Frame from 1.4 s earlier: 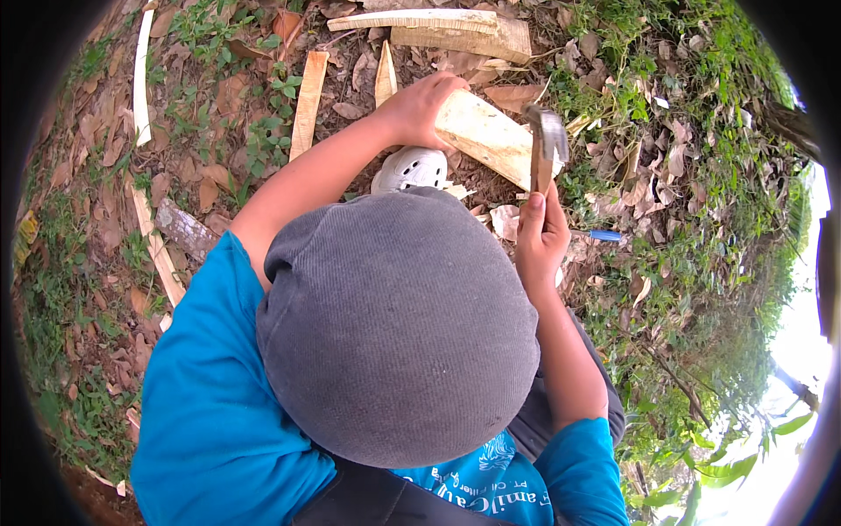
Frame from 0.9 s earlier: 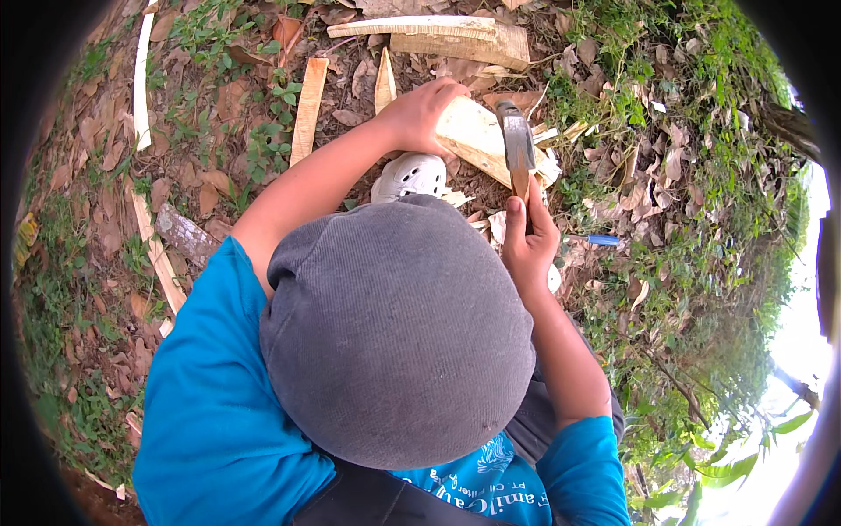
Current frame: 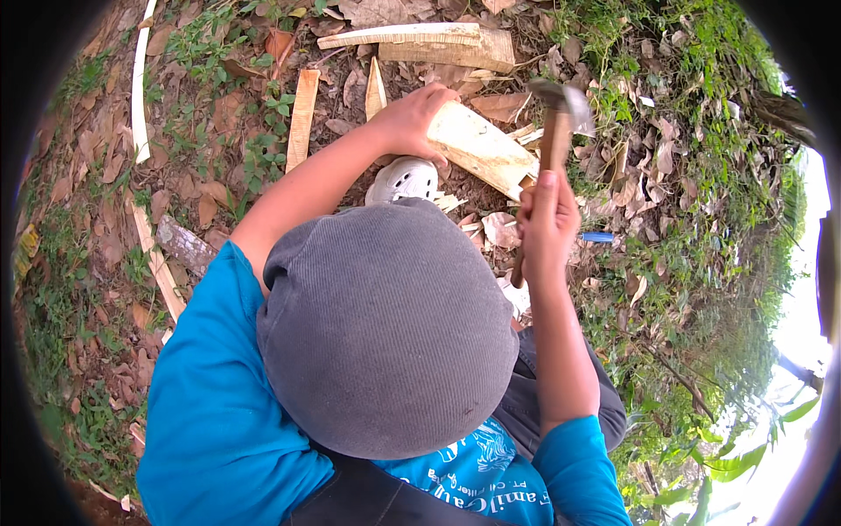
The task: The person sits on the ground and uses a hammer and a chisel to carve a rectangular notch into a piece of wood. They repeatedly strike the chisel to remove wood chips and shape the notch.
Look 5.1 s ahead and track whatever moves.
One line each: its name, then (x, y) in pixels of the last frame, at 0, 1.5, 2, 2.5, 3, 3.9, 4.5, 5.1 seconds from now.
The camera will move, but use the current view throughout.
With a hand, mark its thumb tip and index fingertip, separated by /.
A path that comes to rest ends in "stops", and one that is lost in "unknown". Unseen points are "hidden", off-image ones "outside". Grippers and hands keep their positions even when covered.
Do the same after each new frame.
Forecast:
claw hammer with wooden handle: (553, 155) (533, 181) (527, 176) (497, 203) (555, 244) (708, 269) (748, 384) (663, 246)
pale notched wood block: (481, 147) (486, 151) (487, 150) (482, 148) (477, 138) (461, 133) stops
left hand: (442, 161)/(456, 99) (441, 158)/(457, 98) (443, 159)/(462, 97) (440, 157)/(459, 94) (427, 147)/(441, 83) (410, 141)/(420, 73) (413, 144)/(419, 70) (416, 143)/(424, 70)
right hand: (545, 175)/(533, 161) (531, 196)/(519, 193) (521, 193)/(515, 181) (495, 214)/(482, 210) (553, 246)/(541, 235) (680, 252)/(684, 241) (779, 385)/(778, 373) (660, 247)/(645, 235)

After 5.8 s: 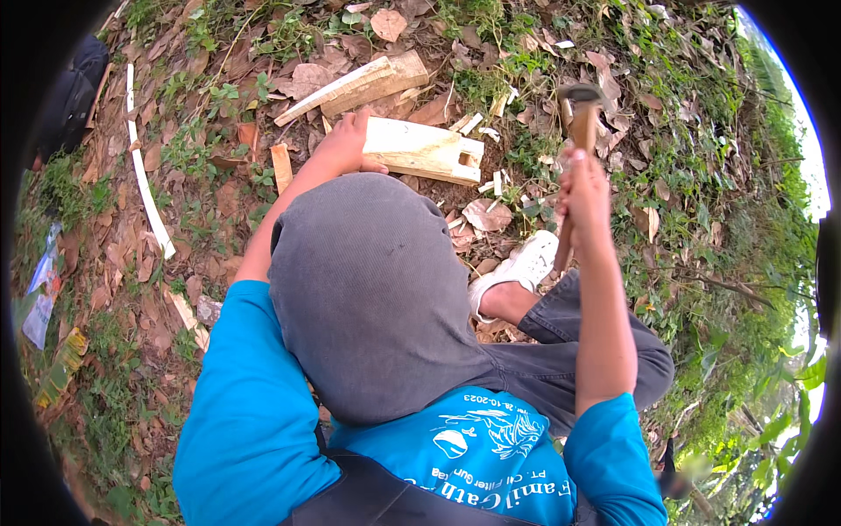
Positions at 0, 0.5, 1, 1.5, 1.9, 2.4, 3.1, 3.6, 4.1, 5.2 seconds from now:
claw hammer with wooden handle: (580, 151) (509, 188) (696, 164) (518, 208) (615, 213) (584, 213) (500, 161) (643, 118) (678, 72) (536, 107)
pale notched wood block: (420, 150) (431, 150) (420, 152) (427, 150) (432, 150) (450, 108) (446, 103) (436, 103) stops
left hand: (381, 170)/(367, 110) (389, 169)/(376, 106) (377, 168)/(365, 106) (391, 166)/(375, 97) (382, 163)/(396, 107) (418, 153)/(390, 101) (420, 171)/(402, 101) (413, 164)/(399, 98) (412, 161)/(400, 99) (407, 156)/(409, 97)
right hand: (576, 154)/(562, 156) (522, 181)/(520, 187) (688, 165)/(667, 152) (511, 213)/(508, 220) (592, 222)/(579, 208) (586, 218)/(570, 209) (494, 161)/(495, 172) (635, 127)/(582, 106) (700, 77)/(635, 64) (536, 94)/(526, 123)

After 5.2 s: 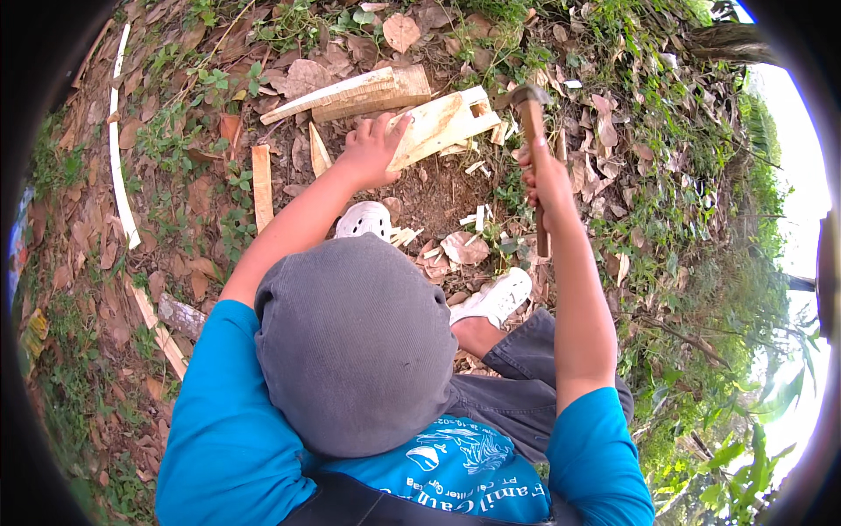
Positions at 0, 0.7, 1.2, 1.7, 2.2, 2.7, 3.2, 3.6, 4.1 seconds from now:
claw hammer with wooden handle: (536, 151) (577, 187) (651, 318) (545, 355) (548, 376) (538, 384) (553, 383) (609, 391) (630, 376)
pale notched wood block: (436, 126) (442, 124) (440, 113) (554, 200) (445, 249) (457, 210) (449, 215) stops
blue-handled chisel: (552, 231) (552, 231) (552, 231) (552, 231) (552, 231) (552, 231) (552, 231) (550, 224) (534, 212)
left hand: (392, 176)/(405, 115) (391, 173)/(406, 113) (392, 127)/(395, 82) (458, 173)/(480, 84) (388, 233)/(430, 175) (385, 178)/(422, 151) (486, 275)/(504, 244) (500, 231)/(517, 215) (501, 213)/(504, 205)
right hand: (540, 138)/(522, 165) (577, 199)/(578, 221) (652, 351)/(655, 335) (569, 374)/(565, 356) (563, 395)/(565, 381) (558, 399)/(558, 385) (574, 399)/(568, 391) (616, 413)/(618, 401) (603, 405)/(597, 398)

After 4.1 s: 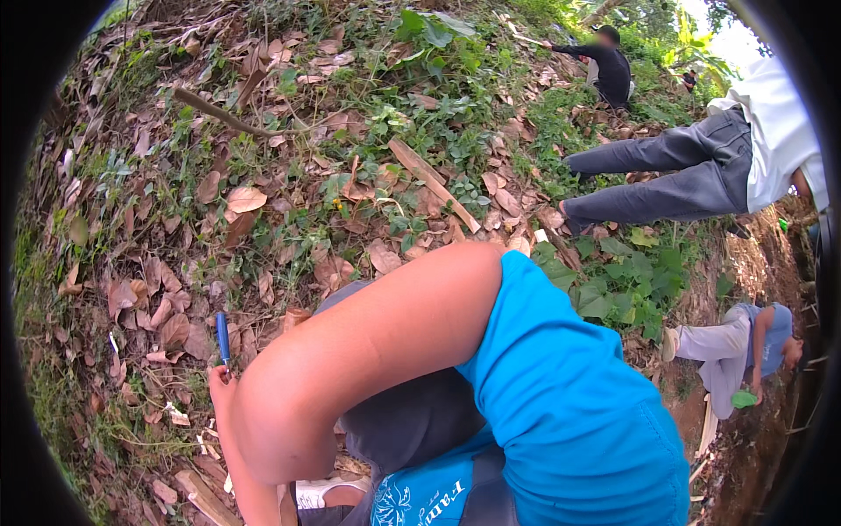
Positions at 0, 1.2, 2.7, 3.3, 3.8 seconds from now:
claw hammer with wooden handle: (297, 320) (253, 436) (211, 472) (213, 493) (214, 523)
blue-handled chisel: (223, 350) (215, 487) (215, 451) (222, 449) (226, 461)
left hand: (239, 375)/(234, 367) (204, 458)/(217, 464) (218, 429)/(220, 433) (226, 428)/(226, 429) (226, 435)/(232, 439)
right hand: (309, 465)/(313, 447) (264, 427)/(256, 413) (239, 473)/(210, 454) (242, 497)/(227, 481) outside/(232, 510)

